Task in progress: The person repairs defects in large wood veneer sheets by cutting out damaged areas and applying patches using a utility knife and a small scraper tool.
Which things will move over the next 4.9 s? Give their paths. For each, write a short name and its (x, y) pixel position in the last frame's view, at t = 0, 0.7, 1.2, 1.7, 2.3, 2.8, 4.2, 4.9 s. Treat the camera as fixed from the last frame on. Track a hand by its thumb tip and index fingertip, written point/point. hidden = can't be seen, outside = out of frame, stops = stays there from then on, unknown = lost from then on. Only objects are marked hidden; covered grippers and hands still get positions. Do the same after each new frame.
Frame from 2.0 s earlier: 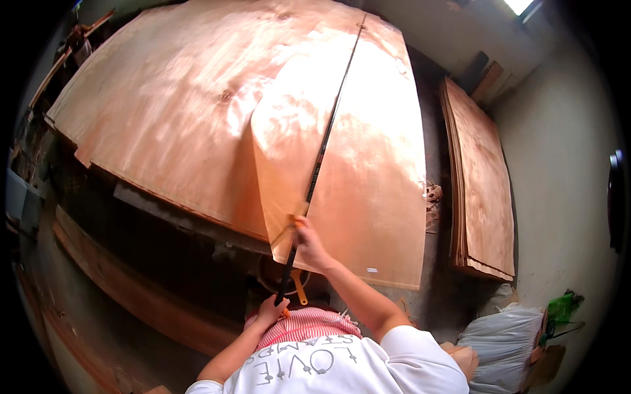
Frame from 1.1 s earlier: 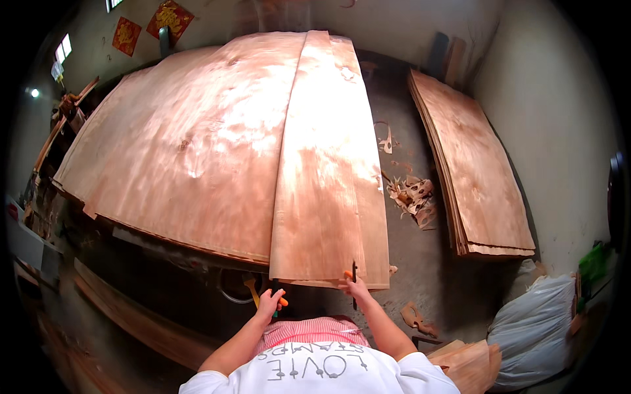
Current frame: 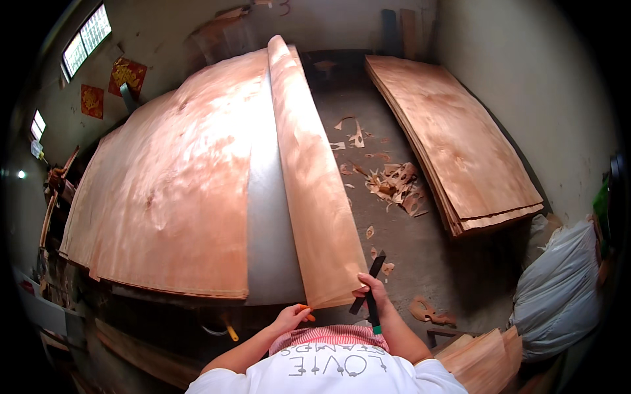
large wood veneer sheet: (311, 167) (445, 139) (487, 137) (531, 148) (512, 128) (502, 129) (474, 156) (487, 165)
long black rod with green end: (373, 310) (507, 262) (541, 225) (555, 223) (549, 200) (545, 206) (535, 212) (533, 214)
slim black utility knife: (369, 282) hidden hidden (551, 201) (544, 183) (538, 190) (529, 198) (527, 202)
left hand: (309, 310)/(311, 310) (388, 259)/(387, 270) (432, 234)/(436, 246) (461, 221)/(461, 220) (482, 201)/(483, 202) (489, 208)/(491, 211) (473, 228)/(473, 229) (495, 213)/(491, 213)
right hand: (360, 274)/(363, 282) (500, 237)/(502, 243) (533, 206)/(536, 210) (547, 205)/(548, 207) (542, 185)/(541, 184) (538, 192)/(539, 191) (528, 201)/(529, 201) (526, 204)/(528, 203)

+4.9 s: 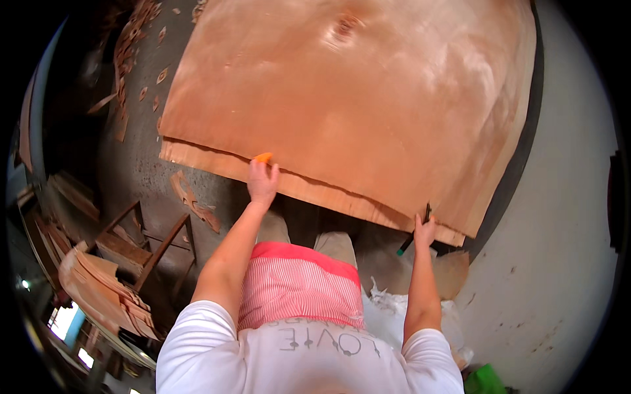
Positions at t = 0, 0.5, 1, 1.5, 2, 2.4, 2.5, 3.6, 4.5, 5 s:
large wood veneer sheet: (370, 54) (372, 69) (412, 52) (430, 42) outside stops
long black rod with green end: (406, 244) (400, 239) (419, 257) (521, 146) (454, 100) (453, 103) (453, 103) outside (357, 113) (302, 98)
slim black utility knife: (427, 214) (417, 210) (416, 211) (414, 211) (413, 211) (409, 210) (409, 210) hidden hidden hidden
left hand: (277, 166)/(268, 159) (314, 178)/(305, 153) (316, 183)/(301, 153) (318, 159)/(304, 154) (333, 60)/(328, 39) (339, 40)/(332, 32) (337, 33)/(331, 32) (222, 157)/(224, 161) (218, 253)/(222, 242) (265, 292)/(269, 275)
right hand: (417, 215)/(429, 217) (409, 210)/(422, 211) (405, 271)/(406, 274) (441, 279)/(442, 284) (408, 203)/(405, 211) (403, 201)/(403, 208) (403, 201)/(404, 208) (368, 267)/(373, 269) (320, 369)/(324, 373) (293, 363)/(297, 366)

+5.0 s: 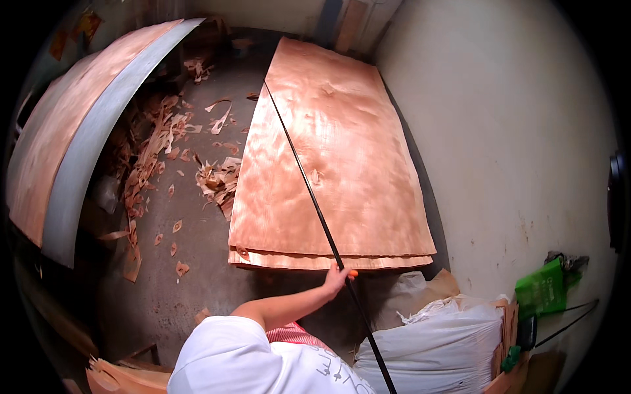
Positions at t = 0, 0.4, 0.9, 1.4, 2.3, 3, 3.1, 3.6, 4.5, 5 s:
long black rod with green end: (317, 207) (323, 202) (343, 189) (354, 170) (290, 137) (262, 136) (262, 135) (269, 137) (235, 118) (179, 121)
slim black utility knife: hidden hidden hidden hidden (316, 284) (290, 292) (285, 290) (288, 281) (282, 268) (225, 234)
left hand: (350, 266)/(346, 266) (314, 267)/(312, 269) (234, 275)/(233, 278) (214, 286)/(214, 289) (183, 290)/(181, 291) (163, 270)/(162, 270) (158, 276)/(157, 276) (160, 279)/(159, 281) (166, 278)/(166, 279) (139, 279)/(139, 281)
right hand: (389, 381)/(395, 386) (372, 380)/(375, 386) (368, 347)/(370, 355) (370, 320)/(371, 328) (310, 282)/(309, 295) (283, 291)/(283, 302) (279, 288)/(281, 298) (282, 278)/(287, 289) (274, 265)/(280, 273) (217, 232)/(221, 245)

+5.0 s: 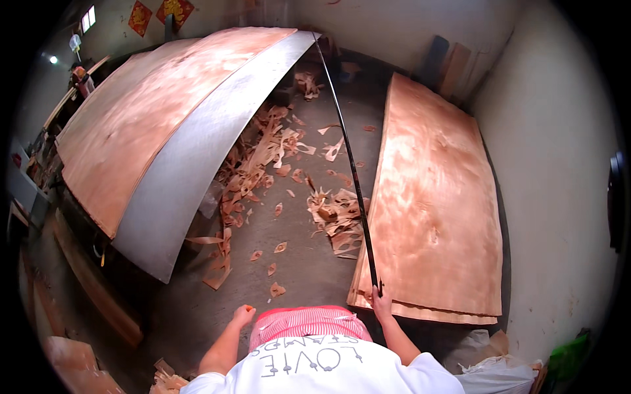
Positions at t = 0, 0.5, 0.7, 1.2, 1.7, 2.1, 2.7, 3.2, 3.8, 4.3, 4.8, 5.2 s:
large wood veneer sheet: (143, 103) (143, 103) (143, 103) (143, 103) (143, 103) (129, 137) (137, 146) (137, 144) (139, 142) (142, 130) (142, 116) (155, 135)
long black rod with green end: (353, 167) (287, 153) (268, 143) (255, 110) (241, 96) (241, 104) (222, 103) (180, 140) (141, 137) stops
slim black utility knife: (381, 290) (320, 227) (290, 198) (263, 167) (247, 161) (239, 161) (200, 146) (153, 176) (185, 190) (193, 191) (227, 175) (246, 154)
left hand: (256, 310)/(252, 309) (239, 305)/(237, 306) (224, 287)/(223, 290) (140, 224)/(129, 226) (114, 218)/(106, 226) (98, 219)/(101, 222) (150, 246)/(156, 253) (134, 197)/(143, 202) (134, 198)/(134, 201) (161, 227)/(161, 230) (115, 178)/(112, 177) (191, 150)/(202, 161)
right hand: (374, 287)/(373, 298) (316, 228)/(314, 239) (285, 200)/(283, 211) (259, 168)/(257, 177) (243, 165)/(241, 174) (236, 165)/(237, 173) (196, 150)/(194, 159) (150, 178)/(151, 183) (183, 193)/(185, 194) (191, 195)/(193, 196) (225, 178)/(226, 180) (244, 156)/(246, 159)

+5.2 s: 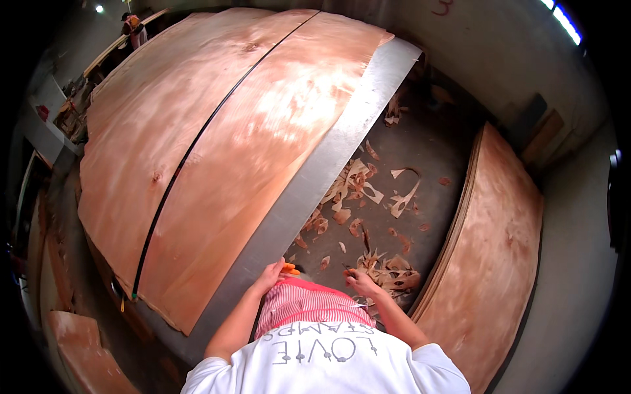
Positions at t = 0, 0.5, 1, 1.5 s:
large wood veneer sheet: (202, 143) (202, 143) (241, 102) (238, 104)
slim black utility knife: (350, 271) (371, 207) (372, 139) (359, 85)
left hand: (283, 257)/(292, 265) (304, 177)/(319, 190) (287, 174)/(296, 176) (278, 180)/(279, 183)
right hand: (348, 278)/(347, 275) (372, 218)/(369, 218) (370, 144)/(366, 146) (354, 76)/(350, 84)

